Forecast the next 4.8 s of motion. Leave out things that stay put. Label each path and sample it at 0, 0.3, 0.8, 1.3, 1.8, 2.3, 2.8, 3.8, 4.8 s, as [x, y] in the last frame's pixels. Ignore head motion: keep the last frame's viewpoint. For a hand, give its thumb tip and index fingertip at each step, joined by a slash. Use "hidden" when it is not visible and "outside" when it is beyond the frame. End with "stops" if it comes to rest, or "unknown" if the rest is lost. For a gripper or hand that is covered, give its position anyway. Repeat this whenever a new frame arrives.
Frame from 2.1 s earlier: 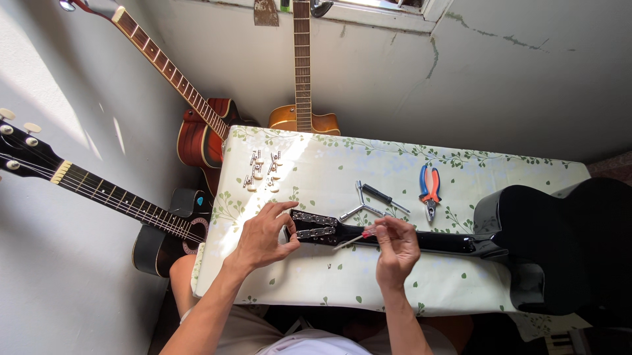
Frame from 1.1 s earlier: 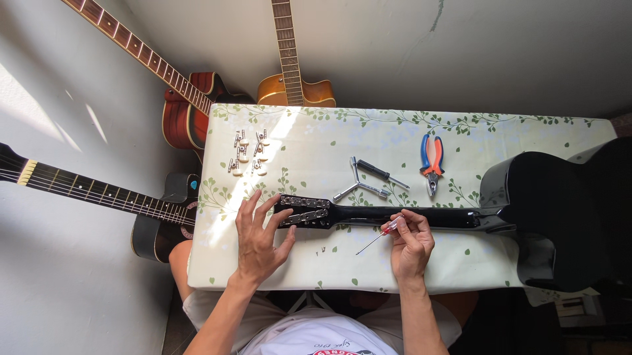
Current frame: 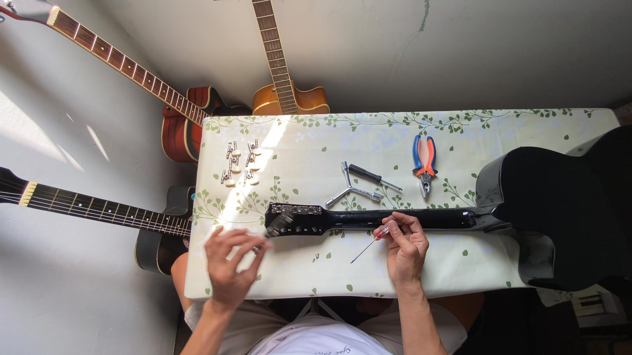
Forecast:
small screwdriver with red and clear handle: [376, 239] [375, 238] [373, 237] [375, 237] [328, 215] [279, 204] [278, 200] [265, 202] [272, 202]
metal tuner mounting plate: [278, 226] [201, 162] [218, 156] [221, 161] stops
left hand: [268, 246]/[261, 240] [202, 176]/[193, 177] [212, 171]/[211, 169] [222, 183]/[223, 177] [270, 209]/[272, 218] [271, 212]/[269, 219] stops
right hand: [391, 223]/[393, 217] [391, 223]/[393, 216] [388, 221]/[390, 215] [389, 223]/[390, 213] [365, 180]/[350, 207] [303, 166]/[287, 162] [299, 171]/[278, 172] [269, 202]/[268, 200] [278, 200]/[277, 195]

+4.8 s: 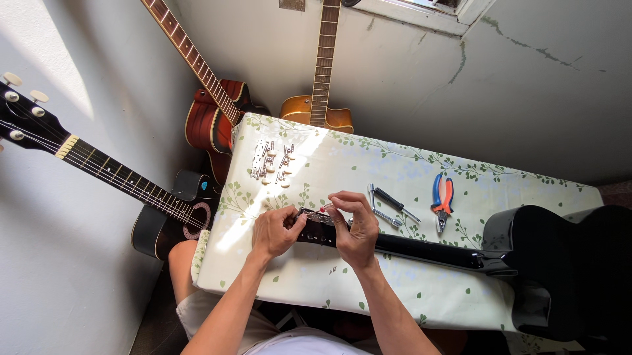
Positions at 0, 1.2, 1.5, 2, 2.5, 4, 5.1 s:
left hand: [304, 216]/[294, 227] [304, 218]/[305, 215] stops

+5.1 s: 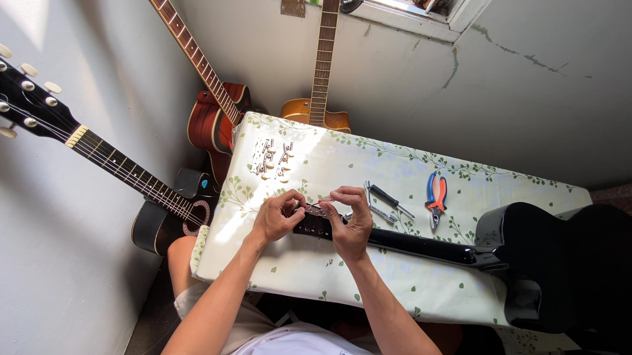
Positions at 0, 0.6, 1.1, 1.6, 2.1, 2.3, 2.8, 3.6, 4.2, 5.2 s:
small screwdriver with red and clear handle: [321, 202] [323, 200] [325, 201] [328, 201] [330, 201] stops
right hand: [322, 202]/[331, 195] [326, 195]/[334, 192] [329, 200]/[333, 193] [335, 200]/[342, 197] [339, 196]/[343, 193] [341, 196]/[345, 193] [341, 196]/[347, 194] [344, 197]/[348, 193] [340, 197]/[345, 192] [344, 199]/[347, 195]

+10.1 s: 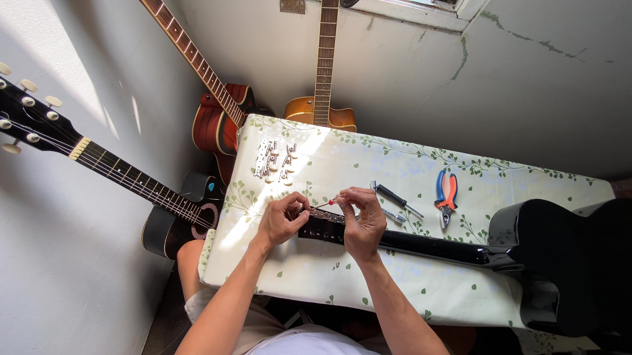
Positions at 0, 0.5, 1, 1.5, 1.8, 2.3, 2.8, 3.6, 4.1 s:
small screwdriver with red and clear handle: [331, 202] [331, 202] [326, 199] [323, 200] [318, 200] [318, 201] [321, 204] [323, 203] [337, 210]
right hand: [339, 197]/[344, 193] [340, 197]/[345, 193] [334, 194]/[338, 186] [329, 195]/[329, 187] [321, 193]/[324, 186] [322, 196]/[321, 189] [326, 202]/[328, 194] [328, 203]/[330, 193] [347, 210]/[345, 201]

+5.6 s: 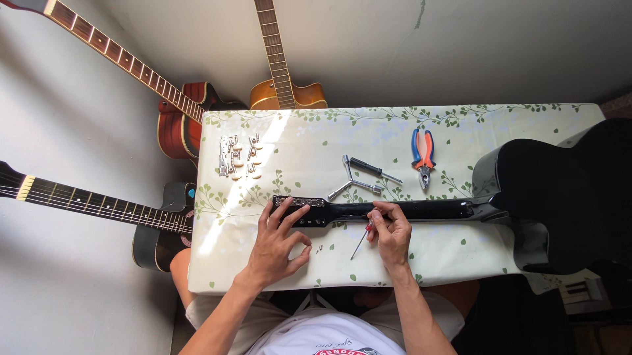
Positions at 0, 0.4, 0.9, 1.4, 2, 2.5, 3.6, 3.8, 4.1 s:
small screwdriver with red and clear handle: [367, 230] [361, 225] [324, 191] [312, 188] [305, 191] [294, 191] [296, 191] [293, 194] [289, 194]
left hand: [309, 246]/[307, 242] [271, 204]/[263, 189] [294, 202]/[292, 188] [294, 203]/[291, 190] [294, 203]/[290, 190] [295, 203]/[293, 191] [295, 205]/[294, 201] stops
right hand: [376, 212]/[374, 204] [370, 212]/[373, 200] [331, 186]/[334, 179] [320, 182]/[320, 175] [306, 193]/[300, 182] [293, 189]/[295, 183] [294, 191]/[293, 185] stops

